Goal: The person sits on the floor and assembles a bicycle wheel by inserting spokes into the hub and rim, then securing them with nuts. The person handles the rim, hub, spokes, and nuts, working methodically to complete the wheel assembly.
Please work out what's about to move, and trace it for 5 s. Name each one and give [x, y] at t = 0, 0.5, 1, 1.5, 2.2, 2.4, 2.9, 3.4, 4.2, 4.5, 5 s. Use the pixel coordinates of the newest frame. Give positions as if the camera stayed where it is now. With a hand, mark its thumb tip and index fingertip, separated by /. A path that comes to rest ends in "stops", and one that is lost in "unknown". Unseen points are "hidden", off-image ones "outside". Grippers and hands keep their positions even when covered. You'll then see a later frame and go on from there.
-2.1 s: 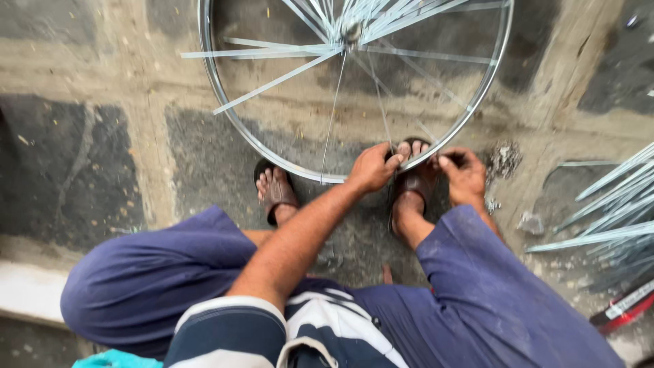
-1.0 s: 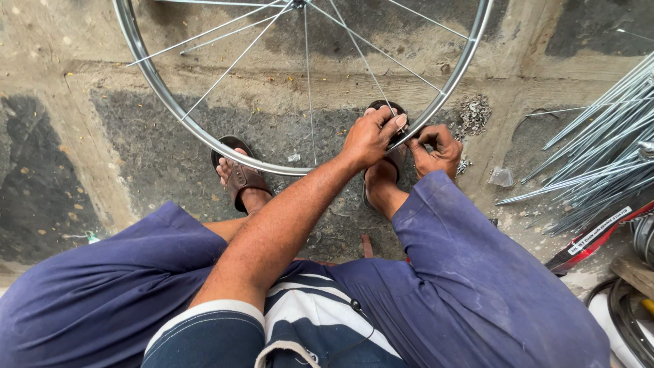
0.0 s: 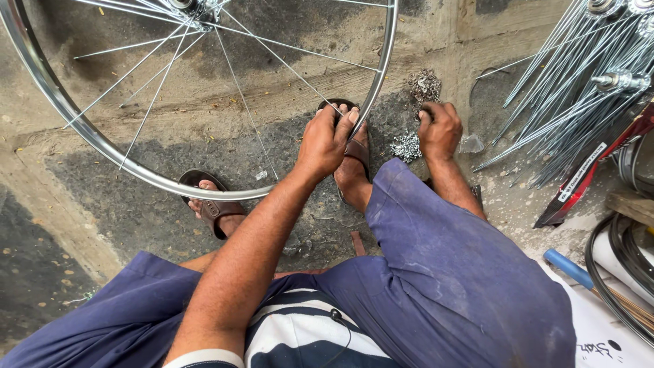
bicycle wheel with silver rim, hub and spokes: [196, 26] [201, 19] [200, 21] [203, 25] [199, 29] [197, 28] [198, 23] [201, 33] [227, 2] outside outside
thin steel spoke: [281, 59] [284, 60] [285, 61] [287, 62] [287, 61] [284, 62] [285, 63] [295, 66] [305, 68] [294, 72] [294, 72]
left hand: [351, 115]/[343, 114] [354, 112]/[350, 109] [357, 120]/[352, 116] [360, 119]/[355, 111] [357, 116]/[352, 113] [358, 115]/[345, 116] [357, 114]/[349, 115] [358, 113]/[350, 113] [376, 115]/[364, 111] [266, 78]/[248, 73] [210, 71]/[181, 41]
right hand: [423, 113]/[426, 106] [450, 122]/[453, 115] [434, 128]/[436, 123] [412, 129]/[414, 131] [426, 118]/[431, 117] [421, 124]/[427, 123] [407, 137]/[412, 137] [405, 121]/[402, 119] [394, 106]/[389, 93] [393, 103]/[387, 91] [392, 106]/[384, 97]

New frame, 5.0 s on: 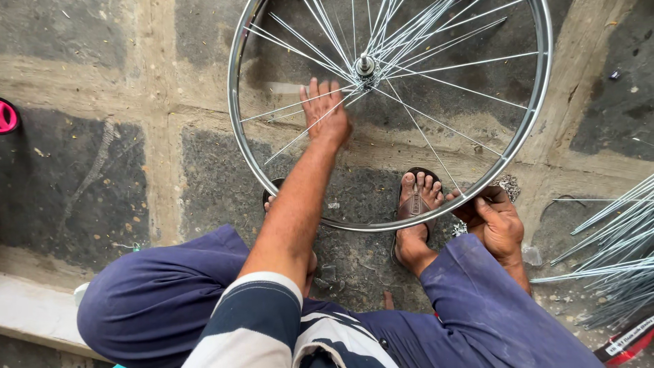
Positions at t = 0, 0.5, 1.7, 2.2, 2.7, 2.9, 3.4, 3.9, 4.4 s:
thin steel spoke: hidden hidden hidden hidden hidden hidden [373, 138] [398, 143] [398, 143]
left hand: [340, 113]/[333, 85] [418, 125]/[405, 118] [270, 95]/[247, 106] [365, 94]/[368, 93] [379, 101]/[385, 94] [348, 131]/[366, 120] [379, 143]/[374, 144] [337, 76]/[342, 70] [325, 104]/[329, 110]

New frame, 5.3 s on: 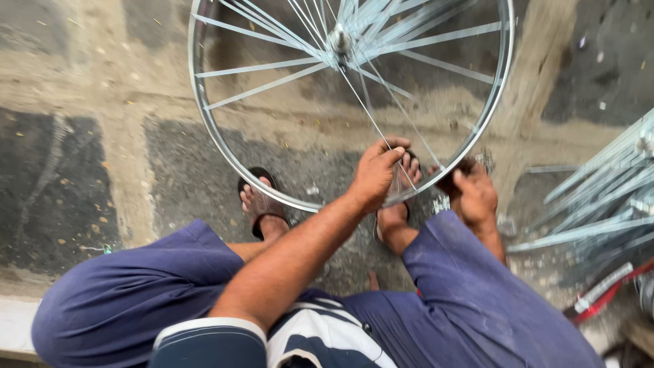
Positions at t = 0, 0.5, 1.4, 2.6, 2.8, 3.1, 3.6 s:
bicycle wheel with silver rim, hub and spokes: [349, 49] [345, 76] [342, 74] [332, 61] [329, 60] [326, 61] [332, 61]
thin steel spoke: [376, 127] [380, 118] [380, 119] [372, 113] [369, 114] [366, 111] [372, 114]
left hand: [398, 146]/[406, 143] [422, 172]/[418, 168] [424, 172]/[419, 171] [423, 170]/[410, 165] [421, 172]/[412, 167] [420, 169]/[411, 160] [425, 173]/[415, 167]
right hand: [457, 169]/[455, 158] [471, 170]/[474, 164] [437, 188]/[452, 188] [462, 184]/[465, 182] [475, 184]/[480, 183] [486, 198]/[490, 193] [482, 206]/[475, 206]

